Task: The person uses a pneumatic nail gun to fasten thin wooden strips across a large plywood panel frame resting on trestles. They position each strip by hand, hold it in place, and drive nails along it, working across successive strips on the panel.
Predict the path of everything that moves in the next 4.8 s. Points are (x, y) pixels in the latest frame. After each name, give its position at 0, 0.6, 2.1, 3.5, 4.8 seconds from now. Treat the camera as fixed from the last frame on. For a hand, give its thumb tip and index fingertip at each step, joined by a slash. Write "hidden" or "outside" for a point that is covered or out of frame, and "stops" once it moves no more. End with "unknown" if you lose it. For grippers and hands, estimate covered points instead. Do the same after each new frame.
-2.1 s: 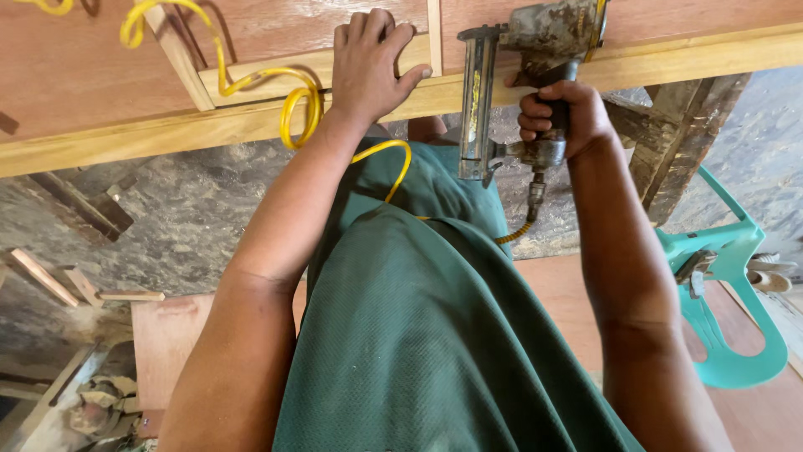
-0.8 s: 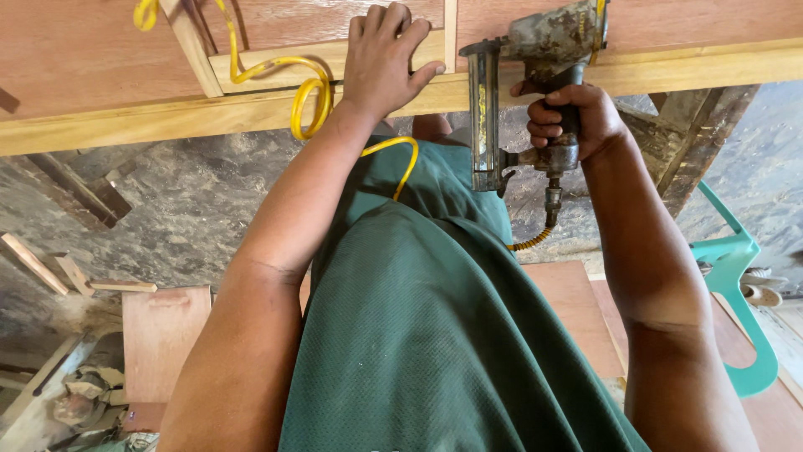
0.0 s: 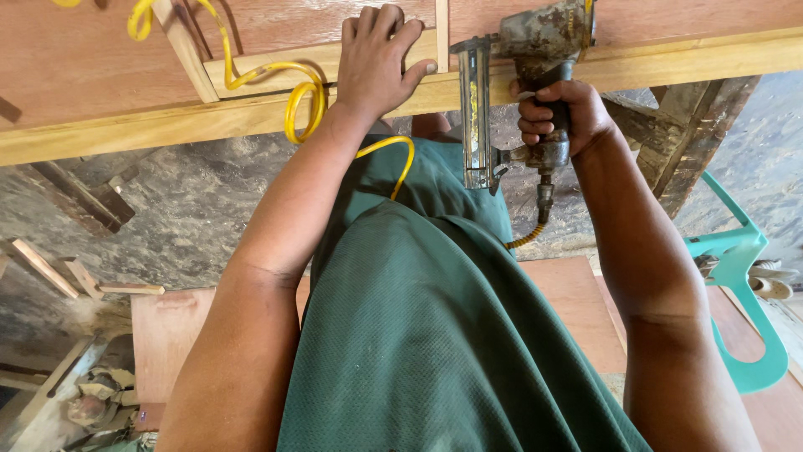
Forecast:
pneumatic nail gun: (532, 73) (536, 67) (559, 117) (384, 110) (370, 108)
left hand: (431, 66)/(416, 32) (434, 68)/(415, 27) (350, 69)/(329, 16) (257, 88)/(251, 39) (250, 88)/(240, 33)
right hand: (550, 92)/(521, 93) (553, 83)/(525, 83) (534, 174)/(527, 133) (375, 159)/(403, 126) (360, 159)/(391, 127)

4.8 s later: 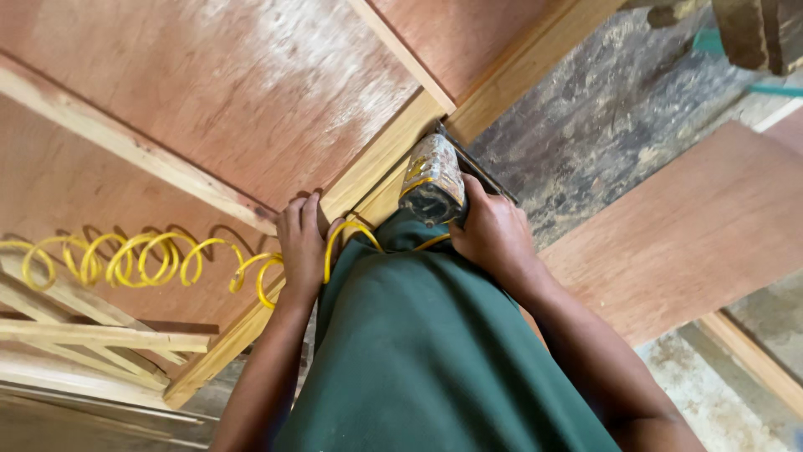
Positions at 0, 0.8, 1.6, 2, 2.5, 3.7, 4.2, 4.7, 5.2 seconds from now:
pneumatic nail gun: (437, 176) (363, 215) (352, 222) (352, 213) (347, 215) (349, 210) (359, 223) stops
left hand: (342, 221)/(315, 192) (316, 234)/(288, 226) (322, 206)/(296, 197) (321, 209)/(302, 201) (336, 212)/(299, 206) (333, 217)/(296, 208) (302, 207)/(291, 208) (305, 205)/(295, 211) (305, 205)/(297, 213)
right hand: (456, 220)/(462, 177) (389, 246)/(367, 230) (381, 251)/(359, 236) (377, 237)/(368, 229) (376, 243)/(370, 238) (374, 237)/(367, 231) (385, 250)/(370, 236) (382, 259)/(368, 245) (381, 251)/(378, 244)

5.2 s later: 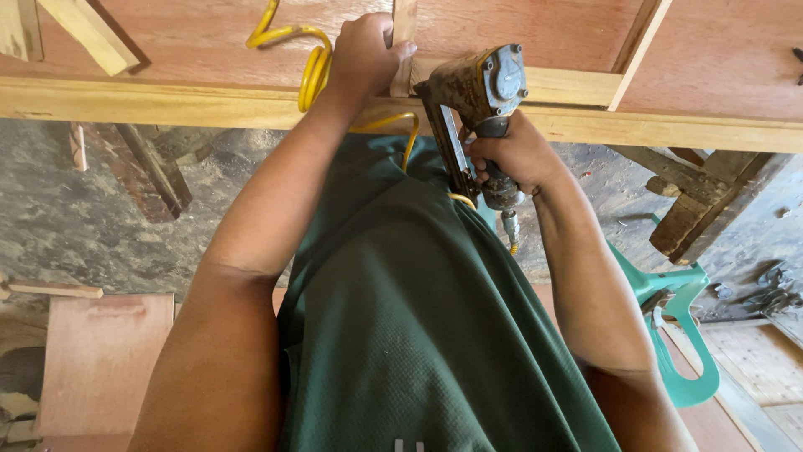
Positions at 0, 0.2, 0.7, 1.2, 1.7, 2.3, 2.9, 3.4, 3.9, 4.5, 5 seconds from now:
pneumatic nail gun: (479, 108) (479, 109) (481, 88) (471, 81) (472, 74) (472, 75) (421, 24) (388, 31) (375, 33) (613, 100) (772, 192)
yellow coiled air hose: (314, 60) (314, 60) (314, 60) (314, 60) (314, 60) (314, 60) (314, 60) (314, 60) (314, 60) (271, 49) outside
left hand: (413, 48)/(389, 46) (415, 45)/(398, 38) (388, 81)/(385, 65) (409, 58)/(403, 53) (408, 57)/(402, 59) (359, 92)/(353, 79) (351, 134)/(342, 119) (362, 137)/(352, 117) (360, 130)/(349, 114) (360, 85)/(352, 59) outside
right hand: (468, 150)/(471, 142) (472, 149)/(467, 137) (485, 129)/(474, 120) (472, 124)/(461, 118) (471, 117)/(471, 113) (473, 115)/(470, 111) (385, 1)/(422, 38) (355, 33)/(404, 50) (341, 38)/(392, 50) (601, 128)/(604, 128) (747, 194)/(739, 178)

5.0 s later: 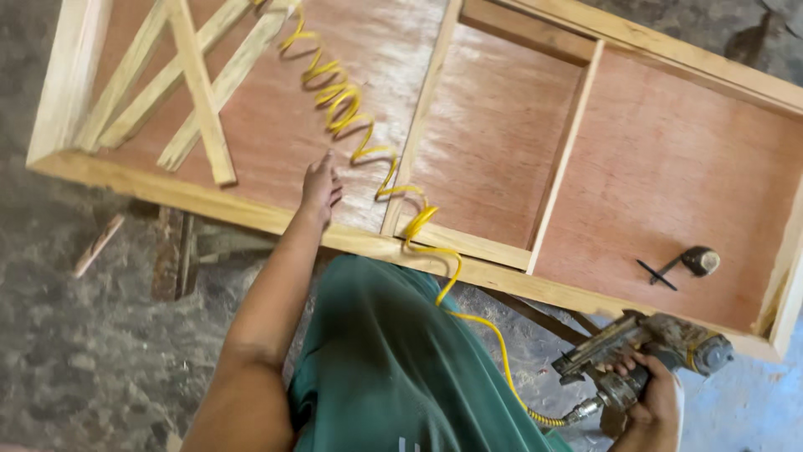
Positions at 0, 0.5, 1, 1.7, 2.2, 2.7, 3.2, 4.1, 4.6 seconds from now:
pneumatic nail gun: (652, 354) (587, 411) (592, 407) (668, 329) (483, 240) (399, 253) (417, 246) (393, 252) (387, 252)
yellow coiled air hose: (351, 126) outside (580, 123) (428, 145) stops
thick pale wooden strip: (201, 85) (201, 85) (201, 85) (201, 85) (201, 85) (144, 24) (300, 72) (299, 106) (301, 85)
left hand: (333, 141)/(333, 159) outside (680, 187)/(654, 209) (311, 198)/(316, 201) (261, 187)/(250, 175) (219, 117)/(188, 93) (310, 154)/(303, 131) (302, 139)/(305, 126) (309, 140)/(297, 118)
right hand: (637, 355)/(628, 343) (581, 412)/(579, 403) (589, 405)/(580, 387) (680, 314)/(686, 311) (478, 283)/(487, 280) (381, 285)/(388, 290) (400, 273)/(407, 279) (378, 282)/(389, 278) (376, 281)/(389, 278)

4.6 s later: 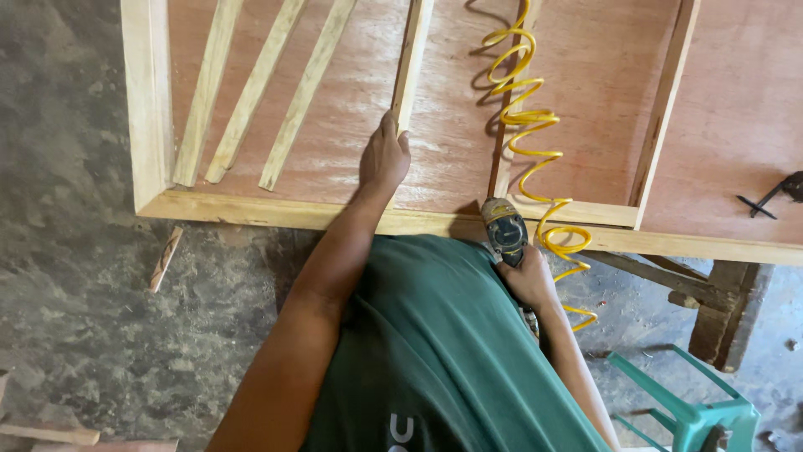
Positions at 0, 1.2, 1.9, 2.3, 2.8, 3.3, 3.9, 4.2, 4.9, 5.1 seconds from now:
pneumatic nail gun: (504, 234) (499, 228) (497, 229) (500, 229) (497, 229) (495, 228) (496, 225) (494, 223) (495, 216) (501, 216)
thick pale wooden strip: (408, 78) (398, 62) (382, 90) (395, 82) (399, 75) (393, 67) (389, 65) (385, 66) (433, 74) (443, 86)
left hand: (406, 132)/(387, 109) (395, 129)/(379, 112) (392, 131)/(365, 115) (401, 147)/(382, 117) (401, 142)/(375, 117) (394, 142)/(372, 118) (392, 141)/(372, 122) (393, 138)/(372, 120) (448, 142)/(428, 119) (414, 133)/(401, 114)
right hand: (501, 265)/(510, 258) (496, 258)/(504, 246) (496, 259)/(504, 250) (497, 261)/(507, 251) (496, 259)/(504, 246) (495, 259)/(503, 246) (494, 255)/(502, 243) (492, 254)/(500, 240) (490, 248)/(497, 233) (495, 250)/(502, 241)

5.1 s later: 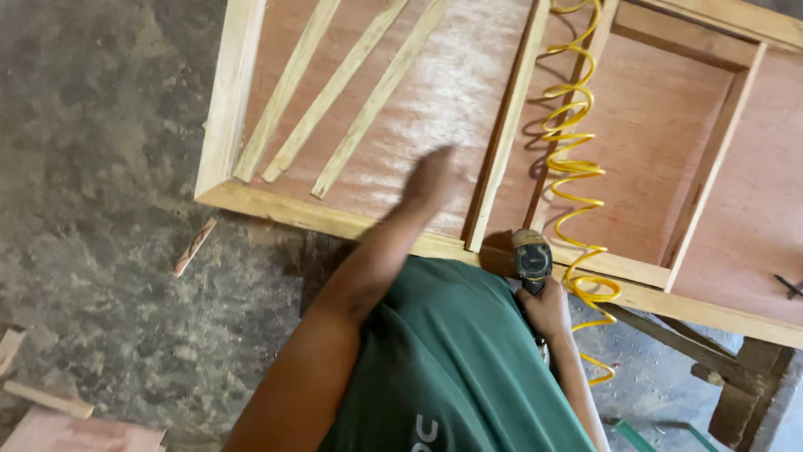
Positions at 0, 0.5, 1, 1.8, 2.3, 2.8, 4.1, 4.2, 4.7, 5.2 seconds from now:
thin pale wooden strip: (380, 93) (448, 109) (451, 131) (452, 123) (448, 125) stops
thin pale wooden strip: (336, 85) (336, 85) (336, 85) (336, 85) (336, 85) (336, 85) (335, 105) (335, 107) (343, 101) (338, 97)
left hand: (462, 168)/(453, 149) (443, 162)/(432, 148) (444, 169)/(430, 136) (444, 172)/(431, 143) (442, 171)/(428, 140) (366, 127)/(345, 88) (340, 146)/(330, 127) (340, 148)/(329, 129) (335, 138)/(326, 113) (338, 140)/(329, 129)

